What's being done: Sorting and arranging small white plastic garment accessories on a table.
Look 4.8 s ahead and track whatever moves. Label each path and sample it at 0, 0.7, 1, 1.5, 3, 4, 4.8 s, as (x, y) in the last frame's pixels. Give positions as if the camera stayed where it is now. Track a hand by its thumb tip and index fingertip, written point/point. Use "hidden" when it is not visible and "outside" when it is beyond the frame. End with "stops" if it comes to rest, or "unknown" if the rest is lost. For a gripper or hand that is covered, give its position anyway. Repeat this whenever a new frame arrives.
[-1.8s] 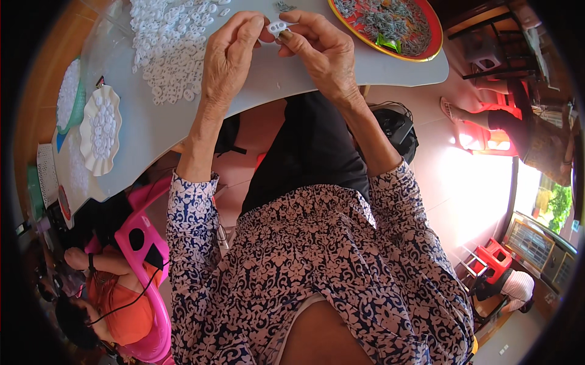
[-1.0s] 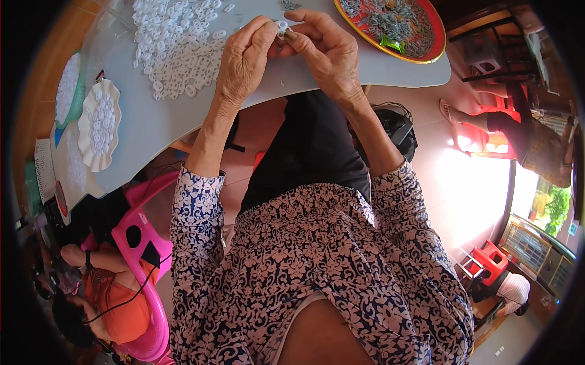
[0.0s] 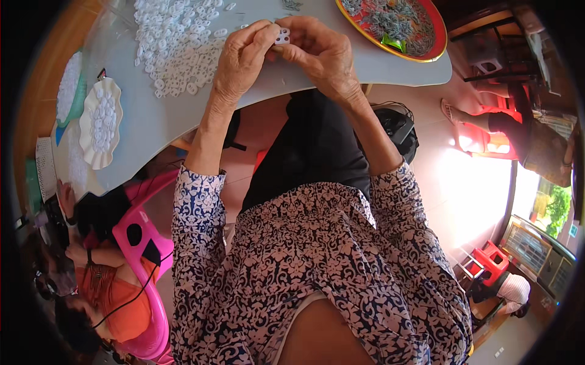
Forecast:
small white plastic clasp piece: (282, 36) (287, 37) (289, 38) (289, 38) (227, 31) hidden hidden
left hand: (274, 26)/(276, 36) (278, 29)/(281, 41) (280, 30)/(282, 40) (280, 33)/(281, 45) (300, 53)/(298, 66) (286, 50)/(284, 61) (258, 18)/(254, 19)
right hand: (279, 47)/(281, 28) (281, 47)/(284, 33) (283, 47)/(288, 36) (288, 43)/(288, 36) (231, 28)/(225, 24) (259, 12)/(262, 9) (289, 42)/(290, 37)

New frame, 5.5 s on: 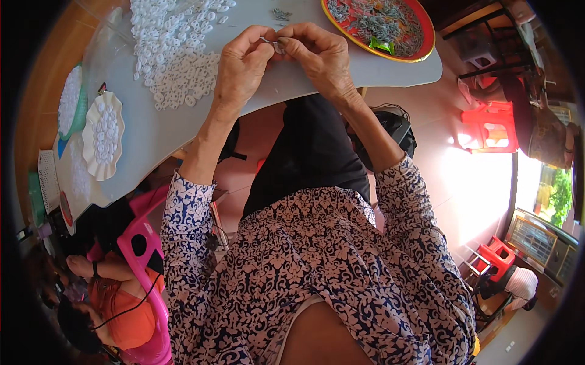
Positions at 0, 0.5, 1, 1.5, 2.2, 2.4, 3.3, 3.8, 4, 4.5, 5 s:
small white plastic backing plate: (277, 47) (276, 47) (272, 48) (277, 44) (271, 53) (270, 56) (271, 57) (276, 58) (273, 55) stops
left hand: (268, 46)/(278, 39) (274, 53)/(279, 47) (268, 50)/(272, 23) (274, 44)/(279, 42) (267, 51)/(269, 58) (265, 52)/(268, 60) (267, 56)/(268, 63) (271, 58)/(273, 63) stops
right hand: (283, 42)/(279, 38) (284, 42)/(282, 37) (281, 48)/(276, 42) (286, 41)/(281, 43) (283, 46)/(274, 46) (282, 46)/(274, 44) (278, 50)/(275, 46) (277, 48)/(276, 52) (279, 43)/(276, 49) (275, 48)/(275, 53) (275, 51)/(273, 51)

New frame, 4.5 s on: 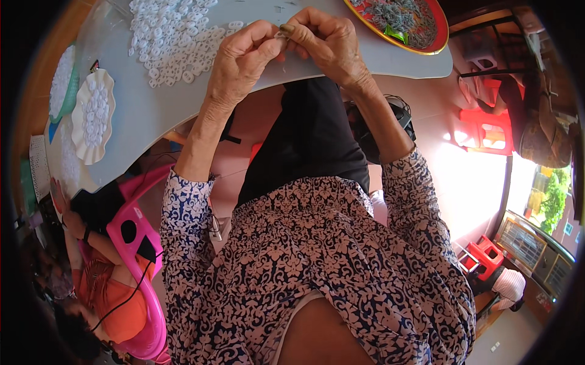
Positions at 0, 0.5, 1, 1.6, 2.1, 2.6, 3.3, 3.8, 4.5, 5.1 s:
small white plastic backing plate: (281, 35) (278, 33) hidden hidden (295, 21) (293, 22) (291, 23) hidden hidden hidden
small white oval plastic piece: hidden hidden hidden hidden (293, 30) (294, 17) (284, 9) (289, 15) (284, 23) (282, 28)
left hand: (282, 40)/(281, 43) (280, 39)/(282, 40) (229, 27)/(230, 16) (238, 27)/(236, 20) (285, 31)/(292, 35) (279, 17)/(290, 16) (275, 10)/(283, 15) (281, 16)/(283, 23) (273, 18)/(276, 32) (272, 23)/(272, 36)
right hand: (286, 27)/(285, 33) (286, 30)/(283, 31) (289, 26)/(287, 27) (285, 31)/(284, 31) (303, 15)/(295, 17) (309, 10)/(297, 10) (297, 21)/(298, 11) (295, 23)/(298, 12) (283, 34)/(283, 11) (279, 41)/(279, 20)

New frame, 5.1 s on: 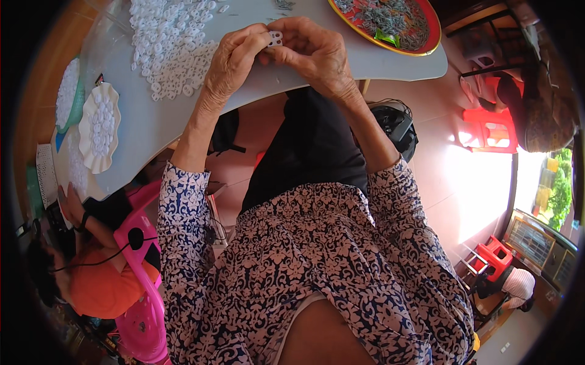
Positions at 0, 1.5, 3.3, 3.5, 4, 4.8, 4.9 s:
left hand: (265, 34)/(267, 47) (272, 36)/(270, 50) (270, 63)/(269, 66) (240, 35)/(242, 30) (247, 35)/(241, 32) (242, 36)/(244, 32) (241, 37)/(244, 33)
right hand: (272, 51)/(272, 31) (283, 41)/(279, 38) (247, 9)/(250, 8) (260, 9)/(262, 9) (278, 42)/(276, 38) (261, 30)/(257, 24) (261, 31)/(257, 25)

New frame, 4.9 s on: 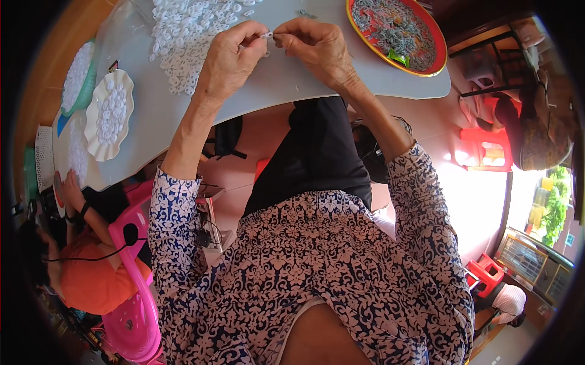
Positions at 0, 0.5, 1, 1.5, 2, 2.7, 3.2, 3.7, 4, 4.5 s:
small white plastic backing plate: (267, 35) (260, 37) (263, 43) (229, 8) (266, 70) (275, 66) (282, 59) (284, 59) stops
left hand: (262, 43)/(264, 39) (259, 39)/(266, 38) (253, 43)/(263, 41) (216, 11)/(230, 9) (260, 67)/(270, 68) (268, 63)/(275, 67) (277, 57)/(282, 60) (279, 58)/(283, 62) (280, 58)/(284, 64) (284, 56)/(287, 61)
right hand: (281, 39)/(277, 34) (275, 39)/(270, 40) (279, 30)/(273, 32) (258, 35)/(248, 41) (261, 8)/(263, 6) (286, 42)/(280, 41) (292, 48)/(285, 41) (290, 51)/(286, 41) (290, 52)/(286, 47) (288, 51)/(289, 56)

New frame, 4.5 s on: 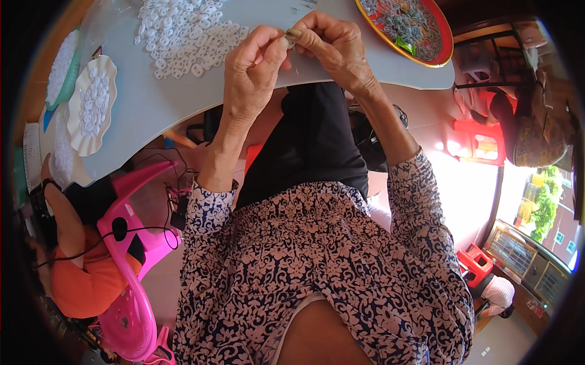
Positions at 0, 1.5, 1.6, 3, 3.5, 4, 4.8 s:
small white oval plastic piece: hidden hidden hidden (275, 23) (279, 25) (287, 22) (289, 30)
left hand: (287, 38)/(289, 43) (286, 40)/(285, 41) (285, 41)/(284, 41) (264, 19)/(272, 24) (273, 20)/(273, 29) (283, 19)/(283, 29) (280, 19)/(283, 35)
right hand: (292, 32)/(291, 38) (288, 33)/(288, 35) (288, 33)/(288, 35) (290, 34)/(285, 21) (290, 34)/(284, 17) (295, 28)/(288, 11) (285, 39)/(286, 25)

